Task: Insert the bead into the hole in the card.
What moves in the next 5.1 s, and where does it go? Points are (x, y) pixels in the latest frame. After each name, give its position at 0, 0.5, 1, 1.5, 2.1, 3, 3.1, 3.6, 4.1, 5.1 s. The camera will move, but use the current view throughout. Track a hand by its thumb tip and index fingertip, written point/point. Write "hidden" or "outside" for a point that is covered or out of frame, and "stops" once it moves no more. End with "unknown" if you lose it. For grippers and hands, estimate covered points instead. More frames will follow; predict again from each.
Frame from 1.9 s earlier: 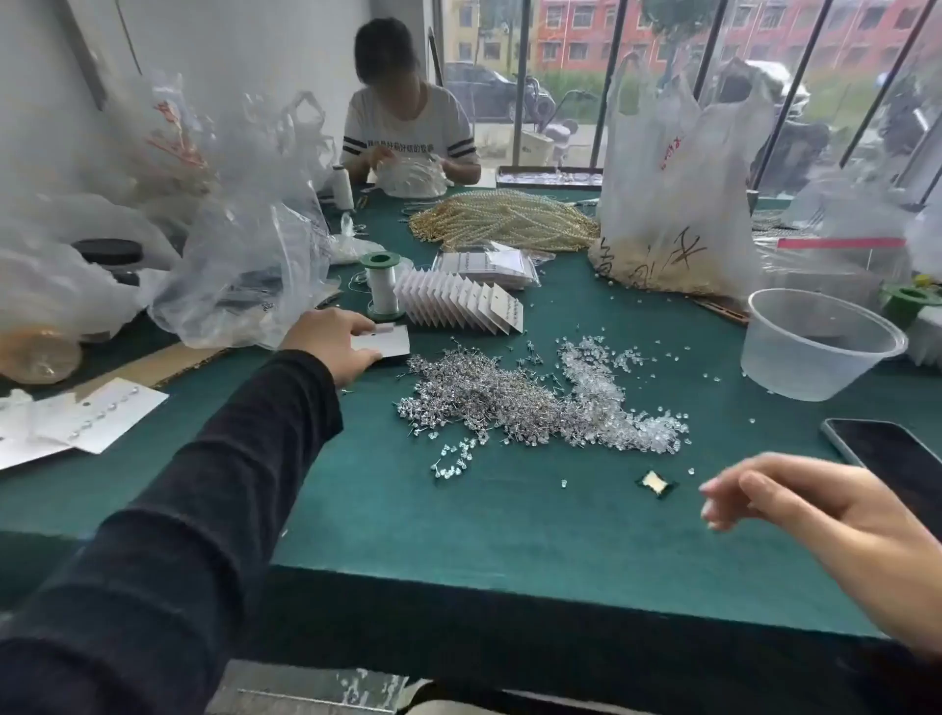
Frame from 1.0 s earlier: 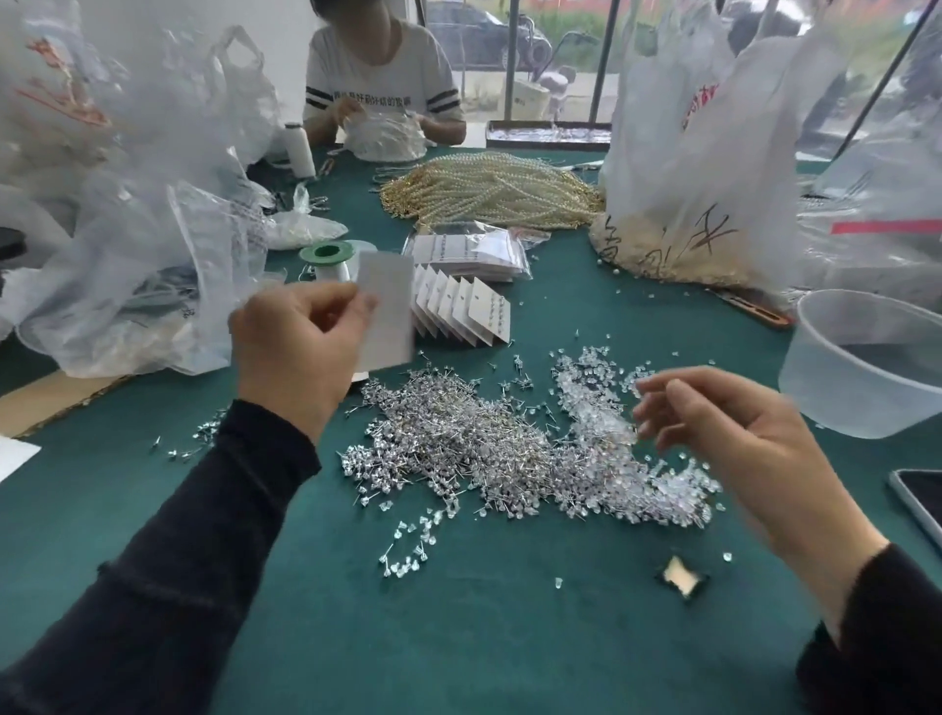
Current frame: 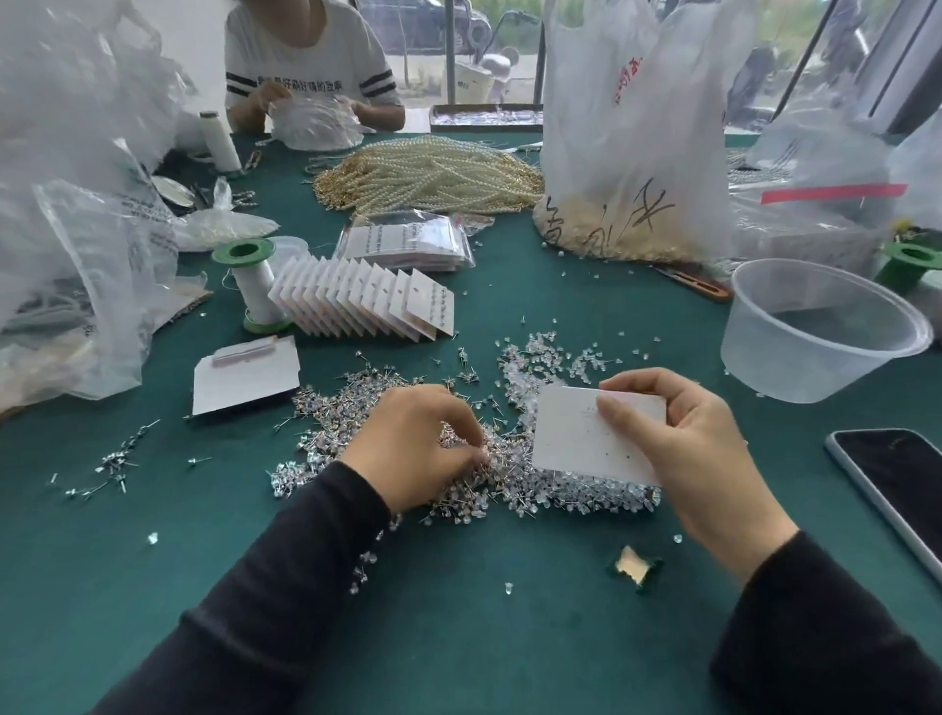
white earring card: (596, 433) (573, 441) (569, 442) (505, 355) (486, 368) (482, 373) (482, 371) (507, 375) (512, 387) (510, 378)
left hand: (496, 450)/(485, 446) (526, 410)/(526, 400) (528, 403)/(526, 404) (486, 377)/(479, 413) (489, 402)/(489, 420) (484, 398)/(488, 414) (484, 397)/(489, 413) (505, 408)/(512, 430) (513, 417)/(521, 447) (508, 409)/(510, 448)
right hand: (594, 399)/(601, 391) (579, 411)/(579, 401) (580, 412)/(578, 401) (589, 396)/(580, 393) (580, 446)/(582, 452) (588, 431)/(594, 430) (595, 432)/(593, 424) (518, 425)/(516, 425) (520, 434)/(519, 435) (526, 438)/(518, 440)

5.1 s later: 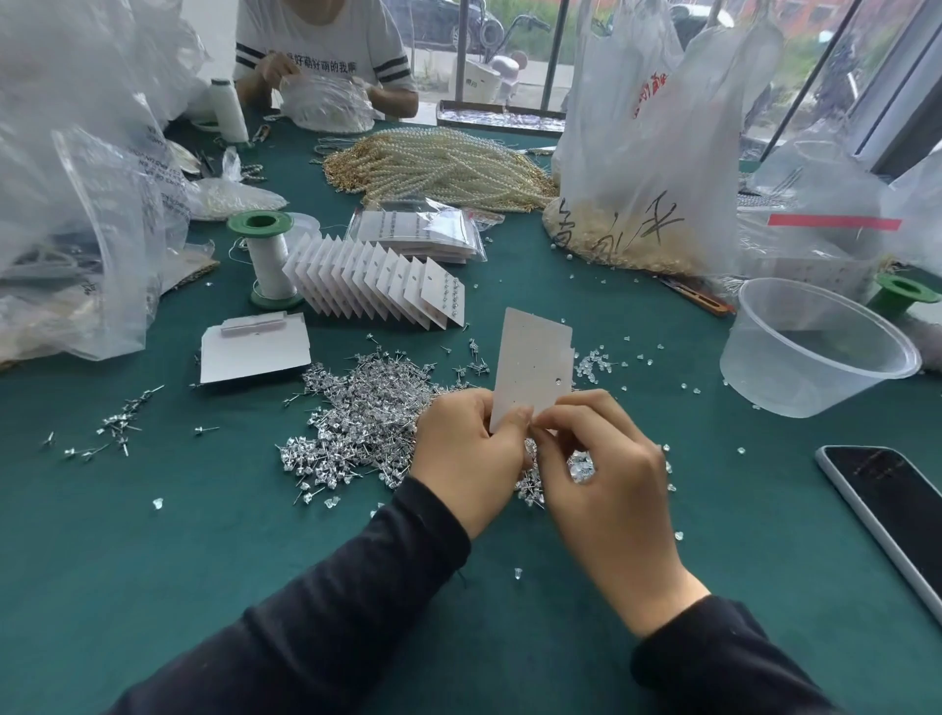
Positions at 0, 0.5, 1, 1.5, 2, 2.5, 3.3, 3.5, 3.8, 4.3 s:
white earring card: (531, 369) (533, 371) (530, 372) (617, 381) (663, 380) (659, 378) (623, 404) (616, 406) (614, 408) (623, 400)
left hand: (525, 400)/(529, 437) (526, 400)/(529, 434) (523, 404)/(518, 437) (533, 416)/(540, 411) (593, 427)/(566, 390) (569, 404)/(570, 412) (587, 394)/(585, 395) (589, 396)/(583, 405) (584, 401)/(581, 411) (622, 414)/(591, 384)
right hand: (542, 429)/(536, 430) (545, 423)/(543, 429) (537, 425)/(537, 435) (648, 350)/(613, 376) (694, 385)/(689, 375) (693, 381)/(682, 372) (653, 392)/(636, 387) stops

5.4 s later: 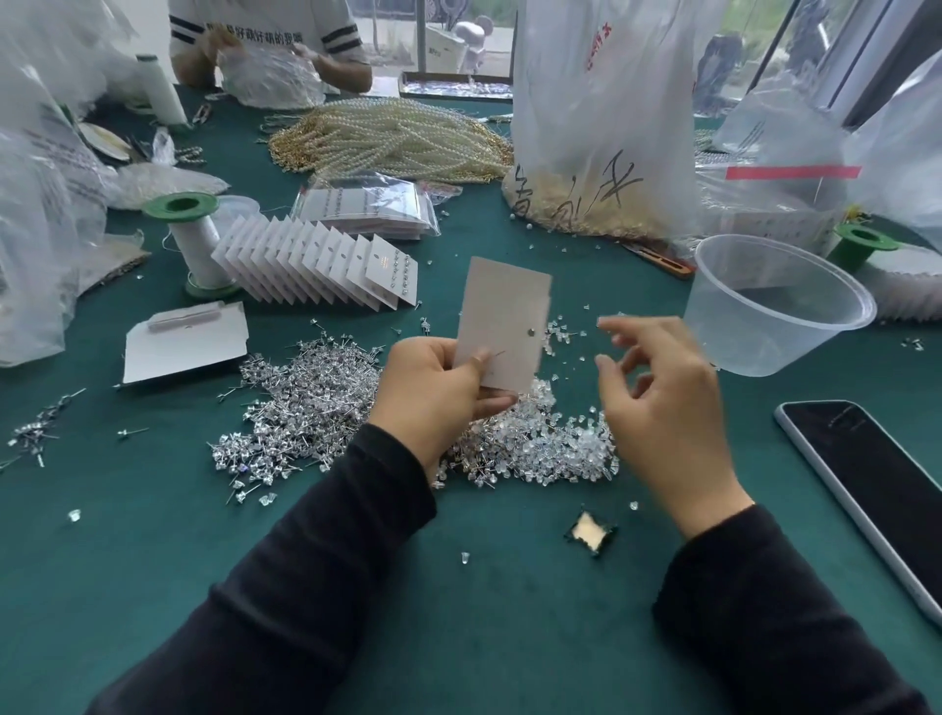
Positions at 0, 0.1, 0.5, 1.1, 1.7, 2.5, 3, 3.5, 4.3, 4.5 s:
white earring card: (502, 324) (476, 322) (476, 319) (496, 341) (504, 343) (509, 346) (514, 353) (531, 357) stops
left hand: (488, 352)/(499, 363) (467, 346)/(475, 354) (469, 344)/(475, 351) (487, 363)/(496, 371) (491, 367)/(501, 373) (492, 366)/(502, 375) (499, 371)/(510, 383) (512, 382)/(528, 395) stops
right hand: (596, 358)/(588, 333) (585, 390)/(575, 376) (551, 391)/(549, 397) (581, 393)/(592, 422) (568, 410)/(557, 391) (562, 417)/(557, 423) (573, 397)/(579, 385) (535, 387)/(530, 383) stops

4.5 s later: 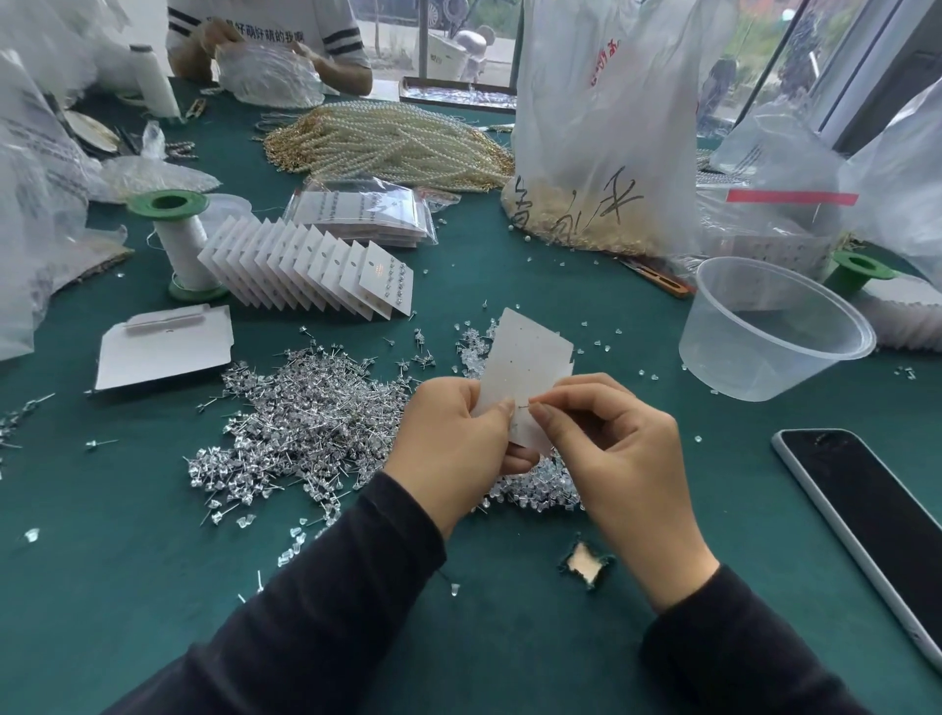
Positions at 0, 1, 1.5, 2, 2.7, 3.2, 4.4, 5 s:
white earring card: (524, 374) (527, 371) (528, 374) (667, 349) (625, 365) (616, 369) (579, 395) (579, 396)
left hand: (509, 396)/(529, 414) (504, 398)/(525, 423) (514, 404)/(519, 426) (481, 368)/(487, 353) (544, 398)/(530, 376) (503, 380)/(512, 391) (541, 412)/(546, 401) (539, 423)/(524, 404)
right hand: (529, 408)/(531, 409) (526, 414)/(525, 413) (527, 419)/(526, 431) (673, 348)/(678, 352) (635, 360)/(634, 362) (625, 366)/(625, 367) (595, 390)/(558, 374) (595, 398)/(570, 381)

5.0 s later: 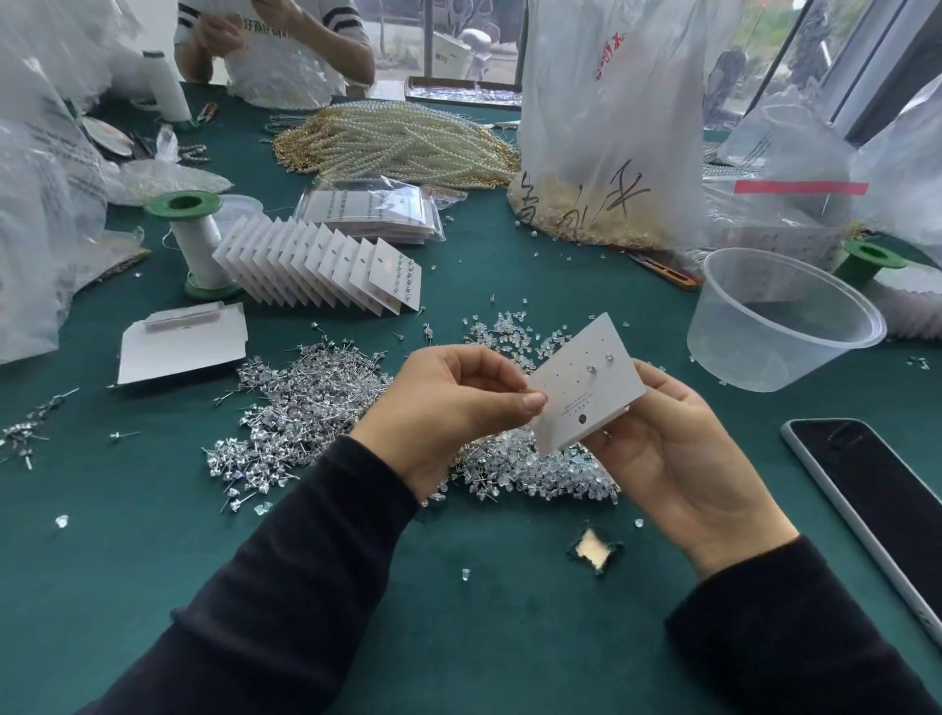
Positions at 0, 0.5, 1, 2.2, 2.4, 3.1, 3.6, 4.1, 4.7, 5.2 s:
white earring card: (586, 385) (582, 386) (582, 385) (576, 346) (574, 353) (502, 360) (527, 390) (533, 400) (529, 402) (527, 406)
left hand: (547, 411)/(532, 393) (532, 404)/(532, 402) (560, 382)/(565, 363) (567, 380)/(596, 347) (590, 385)/(585, 396) (490, 340)/(481, 388) (522, 365)/(495, 411) (532, 374)/(512, 414) (522, 372)/(501, 413) (529, 383)/(507, 418)
right hand: (601, 386)/(576, 370) (597, 388)/(573, 375) (591, 388)/(561, 370) (574, 379)/(577, 372) (584, 379)/(577, 367) (575, 418)/(563, 418) (576, 370)/(575, 372) (548, 377)/(546, 380) (539, 382)/(536, 384) (539, 391)/(534, 399)

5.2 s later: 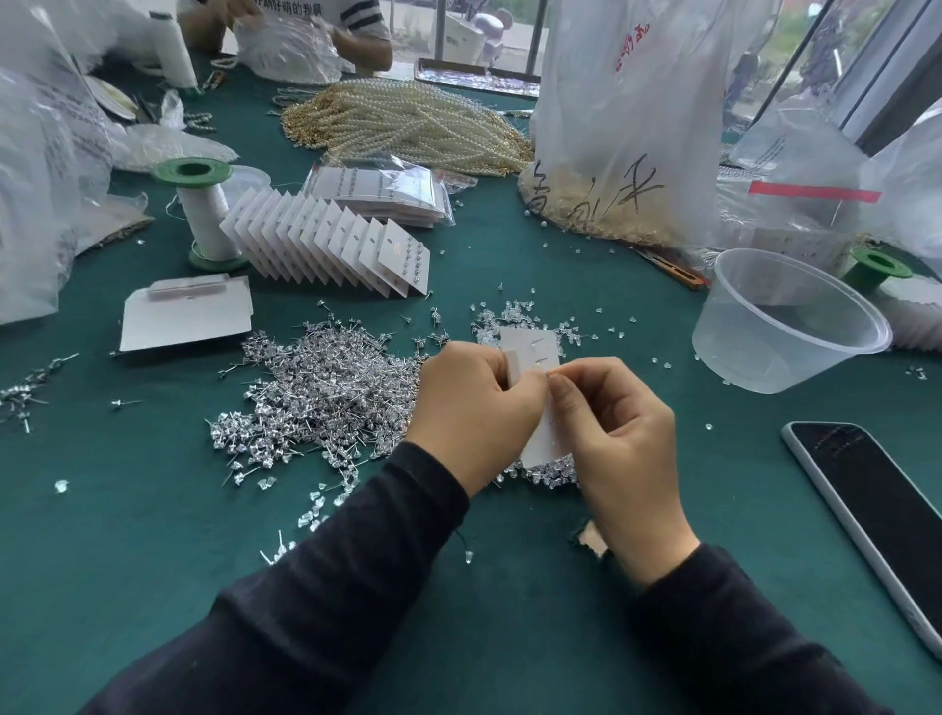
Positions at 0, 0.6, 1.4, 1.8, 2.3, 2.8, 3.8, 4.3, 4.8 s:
white earring card: (537, 394) (540, 386) (650, 349) (636, 352) (624, 367) (616, 373) (617, 367) (630, 361) (614, 369)
left hand: (541, 370)/(515, 405) (543, 357)/(503, 407) (520, 389)/(519, 374) (528, 397)/(521, 389) (542, 393)/(529, 386) (569, 385)/(574, 375) (485, 344)/(479, 325) (533, 348)/(534, 359) (591, 381)/(574, 379)
right hand: (549, 379)/(545, 387) (547, 385)/(545, 388) (649, 349)/(658, 345) (635, 352)/(637, 347) (627, 365)/(605, 347) (608, 365)/(575, 344) (610, 362)/(595, 351) (629, 360)/(607, 347) (617, 368)/(576, 353)

